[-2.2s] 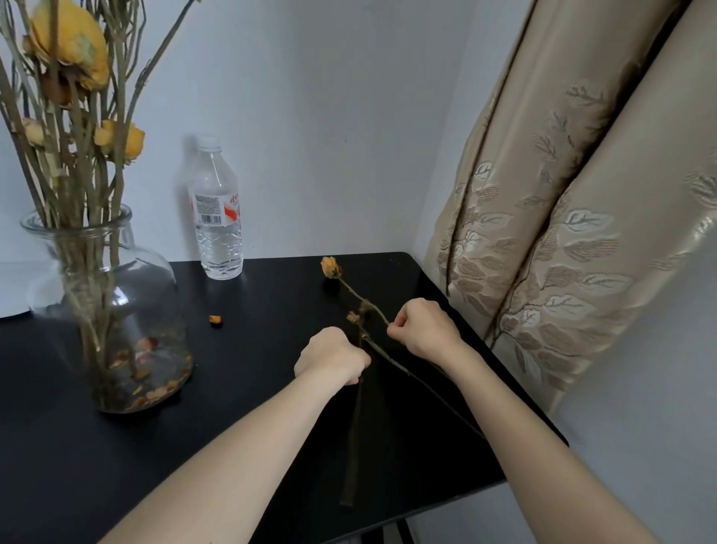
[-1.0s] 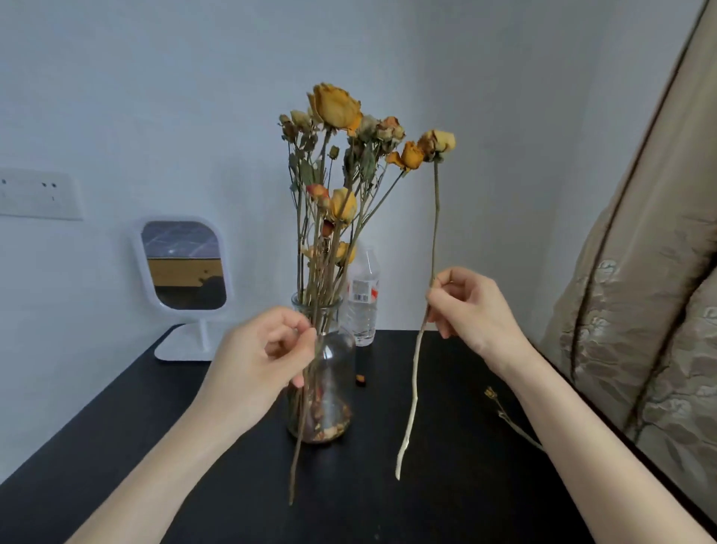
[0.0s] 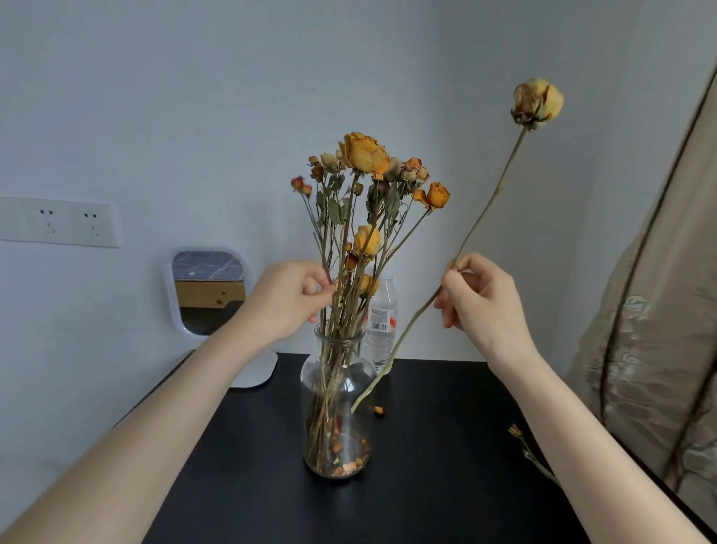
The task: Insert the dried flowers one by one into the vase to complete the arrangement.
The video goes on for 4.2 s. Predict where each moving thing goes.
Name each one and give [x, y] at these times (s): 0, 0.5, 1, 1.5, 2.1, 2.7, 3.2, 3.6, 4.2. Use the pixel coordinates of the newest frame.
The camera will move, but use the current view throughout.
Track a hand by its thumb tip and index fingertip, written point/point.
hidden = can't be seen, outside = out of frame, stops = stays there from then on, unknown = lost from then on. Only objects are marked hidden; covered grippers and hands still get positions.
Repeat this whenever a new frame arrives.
long-stemmed pale yellow dried rose: [455, 264] [455, 261] [453, 254] [472, 240] [494, 236] [498, 243] [498, 248] [502, 238] [454, 210]
left hand: [334, 283]/[333, 291] [355, 331]/[328, 321] [368, 349]/[334, 327] [353, 359]/[332, 324] [361, 354]/[329, 325] [363, 331]/[337, 303] [357, 321]/[341, 304] [348, 325]/[343, 307] [343, 328]/[342, 309]
right hand: [445, 271]/[440, 281] [443, 269]/[434, 280] [441, 265]/[432, 276] [462, 248]/[452, 261] [481, 245]/[469, 253] [480, 255]/[470, 264] [478, 263]/[467, 272] [488, 250]/[477, 261] [440, 228]/[433, 241]

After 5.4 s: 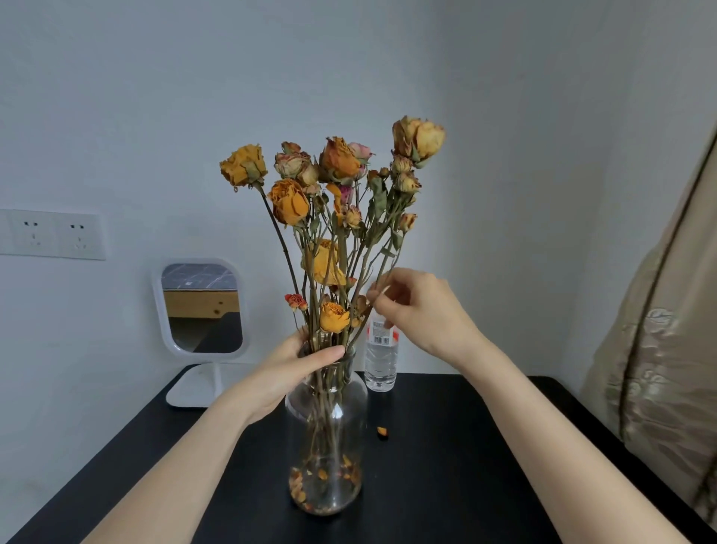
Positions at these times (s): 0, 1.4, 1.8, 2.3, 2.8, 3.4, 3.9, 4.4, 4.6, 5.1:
long-stemmed pale yellow dried rose: [374, 292] [353, 343] [358, 346] [357, 337] [355, 345] hidden hidden hidden hidden hidden
short dried stem with tiny yellow buds: [556, 498] [556, 498] [556, 498] [556, 498] [556, 498] [556, 498] [596, 532] [564, 464] [526, 385] [471, 305]
clear glass vase of dried flowers: [326, 436] [329, 437] [335, 436] [335, 435] [335, 436] [345, 435] stops
left hand: [346, 350]/[339, 328] [359, 377]/[339, 332] [366, 373]/[347, 330] [366, 374]/[348, 332] [366, 374]/[347, 332] [373, 370]/[346, 337] [370, 370]/[343, 338] [372, 371]/[343, 337] [372, 369]/[343, 331] [367, 368]/[330, 331]
right hand: [367, 287]/[371, 299] [356, 322]/[361, 335] [357, 327]/[364, 338] [357, 324]/[359, 332] [354, 334]/[358, 340] [523, 437]/[533, 430] [581, 520]/[588, 512] [504, 401]/[501, 403] [476, 326]/[465, 319] [458, 275]/[447, 267]

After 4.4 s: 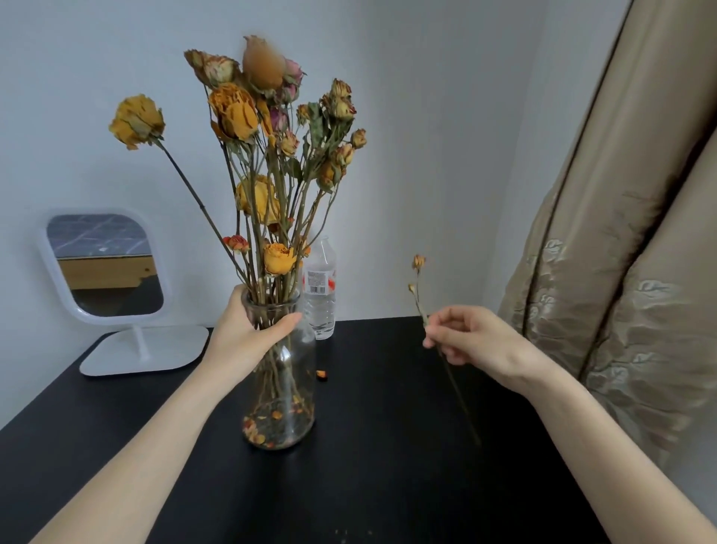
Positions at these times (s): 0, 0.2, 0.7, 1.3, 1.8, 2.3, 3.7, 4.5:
short dried stem with tiny yellow buds: [439, 348] [401, 279] [372, 226] [349, 209] [332, 203] [330, 205] [331, 208] [263, 280]
clear glass vase of dried flowers: [277, 378] [276, 378] [275, 379] [267, 379] [265, 381] [265, 382] [262, 382] [261, 387]
left hand: [302, 314]/[272, 285] [299, 310]/[271, 279] [296, 312]/[258, 279] [295, 319]/[252, 279] [280, 325]/[258, 285] [301, 320]/[261, 281] [283, 327]/[253, 282] [273, 335]/[264, 294]
right hand: [426, 329]/[423, 332] [398, 260]/[387, 255] [378, 211]/[367, 202] [363, 197]/[349, 186] [344, 196]/[331, 185] [343, 198]/[330, 190] [344, 198]/[330, 189] [257, 265]/[260, 273]

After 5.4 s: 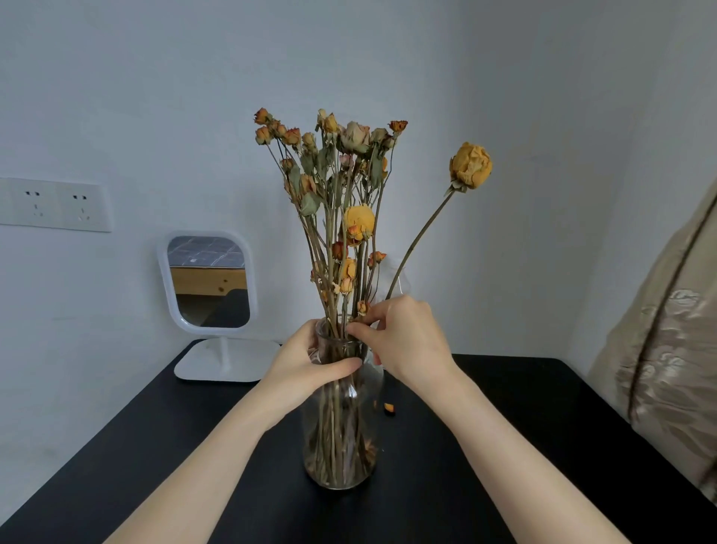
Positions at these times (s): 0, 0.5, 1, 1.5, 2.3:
clear glass vase of dried flowers: [339, 412] [341, 409] [344, 403] [336, 376] [330, 333]
left hand: [361, 360]/[347, 323] [366, 367]/[346, 322] [373, 443]/[320, 358] [353, 406]/[313, 354] [343, 353]/[314, 321]
right hand: [346, 317]/[351, 314] [350, 322]/[353, 299] [335, 419]/[359, 350] [323, 390]/[356, 334] [321, 341]/[346, 303]

